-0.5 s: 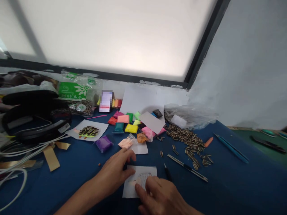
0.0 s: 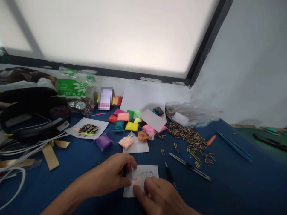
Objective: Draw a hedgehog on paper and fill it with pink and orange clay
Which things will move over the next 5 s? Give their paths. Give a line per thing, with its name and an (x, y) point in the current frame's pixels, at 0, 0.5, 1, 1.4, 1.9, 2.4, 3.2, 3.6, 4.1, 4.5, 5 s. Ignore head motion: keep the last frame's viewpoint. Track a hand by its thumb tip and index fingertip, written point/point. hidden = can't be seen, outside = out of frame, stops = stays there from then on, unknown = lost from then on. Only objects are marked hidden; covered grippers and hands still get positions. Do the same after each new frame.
left hand: (128, 180)/(135, 170) (124, 186)/(134, 171) (122, 187)/(134, 173) (123, 187)/(135, 175) stops
right hand: (138, 212)/(134, 189) (133, 205)/(136, 183) (132, 203)/(136, 187) (135, 202)/(134, 182) (133, 204)/(130, 182) (134, 199)/(133, 171) outside/(134, 186) (139, 214)/(139, 189) (133, 207)/(138, 181) (134, 206)/(137, 179) outside/(137, 184)

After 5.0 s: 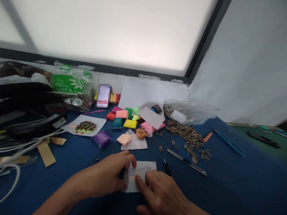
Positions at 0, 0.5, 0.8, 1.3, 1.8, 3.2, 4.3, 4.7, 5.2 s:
bag of pale pink clay: (124, 139) (124, 139) (124, 139) (124, 139) (124, 139) (144, 151) (147, 162) (146, 165) (144, 161)
left hand: (121, 184)/(134, 172) (120, 185)/(134, 172) (121, 185)/(133, 173) (130, 165)/(131, 164) (133, 159)/(133, 160) (139, 157)/(146, 140) (149, 164)/(152, 155) (158, 168)/(155, 168) (155, 157)/(150, 157)
right hand: (132, 210)/(135, 179) (131, 204)/(134, 176) (138, 193)/(134, 171) (162, 158)/(160, 159) (160, 170)/(149, 165) (162, 154)/(158, 155) (159, 163)/(156, 166) (155, 171)/(155, 169) (167, 155)/(162, 151)

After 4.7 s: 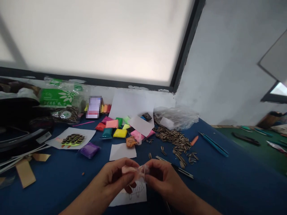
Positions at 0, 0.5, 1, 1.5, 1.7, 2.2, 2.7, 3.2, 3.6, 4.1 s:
bag of pale pink clay: (131, 171) (128, 167) (130, 170) (129, 175) (129, 175) (130, 196) (127, 200) (112, 181) (114, 161) hidden
left hand: (141, 173)/(141, 174) (137, 162)/(136, 164) (138, 165)/(137, 167) (141, 176)/(138, 173) (142, 176)/(141, 173) (142, 182)/(139, 188) (144, 178)/(133, 191) (131, 159)/(122, 172) (118, 151)/(117, 153) (113, 148)/(119, 144)
right hand: (140, 177)/(140, 175) (150, 160)/(147, 156) (144, 167)/(146, 169) (140, 176)/(141, 179) (139, 182)/(136, 182) (138, 186)/(133, 187) (141, 185)/(146, 195) (142, 171)/(147, 185) (143, 173)/(146, 185) (153, 169)/(152, 173)

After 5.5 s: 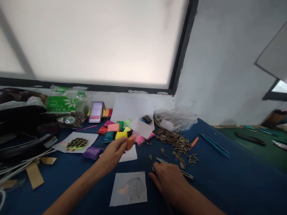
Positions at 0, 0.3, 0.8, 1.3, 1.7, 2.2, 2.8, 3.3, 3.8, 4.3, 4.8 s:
bag of orange clay: (130, 142) (124, 162) (131, 168) (135, 166) (132, 172) (130, 174) (134, 171) (134, 171) (134, 173) stops
left hand: (130, 141)/(133, 145) (127, 158)/(128, 157) (141, 172)/(138, 174) (143, 166)/(142, 164) (136, 165)/(139, 172) (132, 161)/(134, 160) (136, 175)/(138, 161) (135, 173)/(140, 162) (138, 178)/(141, 169) (138, 174)/(134, 174) (138, 176)/(133, 175)
right hand: (153, 173)/(155, 175) (149, 164)/(148, 165) (144, 164)/(145, 176) (146, 167)/(146, 171) (144, 163)/(148, 175) (142, 175)/(145, 174) (144, 167)/(152, 168) (143, 168)/(140, 173) (139, 177)/(136, 174) (138, 184)/(135, 178) (138, 187)/(134, 180)

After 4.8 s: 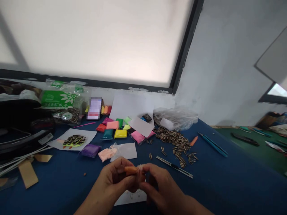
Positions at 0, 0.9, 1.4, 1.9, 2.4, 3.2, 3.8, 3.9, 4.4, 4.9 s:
bag of orange clay: (133, 172) (133, 176) (132, 179) (135, 187) (131, 182) (131, 175) (134, 179) (133, 182) (135, 170) (135, 177)
lump of orange clay: hidden hidden (141, 184) (146, 192) (147, 188) (151, 181) (155, 175) (157, 176) (163, 170) (160, 169)
left hand: (139, 176)/(134, 174) (141, 177)/(133, 179) (140, 178)/(134, 182) (147, 186)/(138, 191) (144, 188)/(134, 185) (141, 185)/(141, 168) (139, 175)/(139, 165) (138, 173)/(138, 164) (137, 167)/(136, 160) unknown
right hand: (139, 186)/(134, 179) (141, 184)/(139, 185) (139, 184)/(136, 184) (148, 194)/(147, 199) (142, 191)/(140, 194) (153, 171)/(150, 169) (140, 182)/(141, 179) (141, 179)/(142, 181) (148, 166)/(146, 177) (145, 171)/(145, 172)

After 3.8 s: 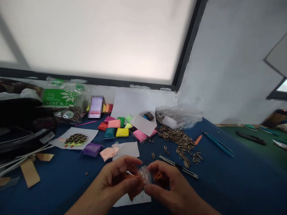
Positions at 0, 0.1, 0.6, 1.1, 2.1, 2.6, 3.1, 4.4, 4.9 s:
bag of orange clay: (137, 182) (137, 185) (138, 172) (138, 179) (121, 144) (124, 143) stops
lump of orange clay: (159, 176) (161, 178) (168, 171) (165, 170) (157, 162) (150, 174) (146, 174) (151, 176) (146, 183)
left hand: (142, 177)/(142, 166) (141, 175)/(141, 165) (140, 169)/(139, 160) unknown
right hand: (143, 184)/(144, 180) (145, 180)/(145, 182) (151, 167)/(150, 178) (148, 173)/(149, 173) (151, 166)/(150, 158) (145, 175)/(143, 182) (143, 180)/(143, 177) (147, 183)/(146, 176) (143, 189)/(139, 176)

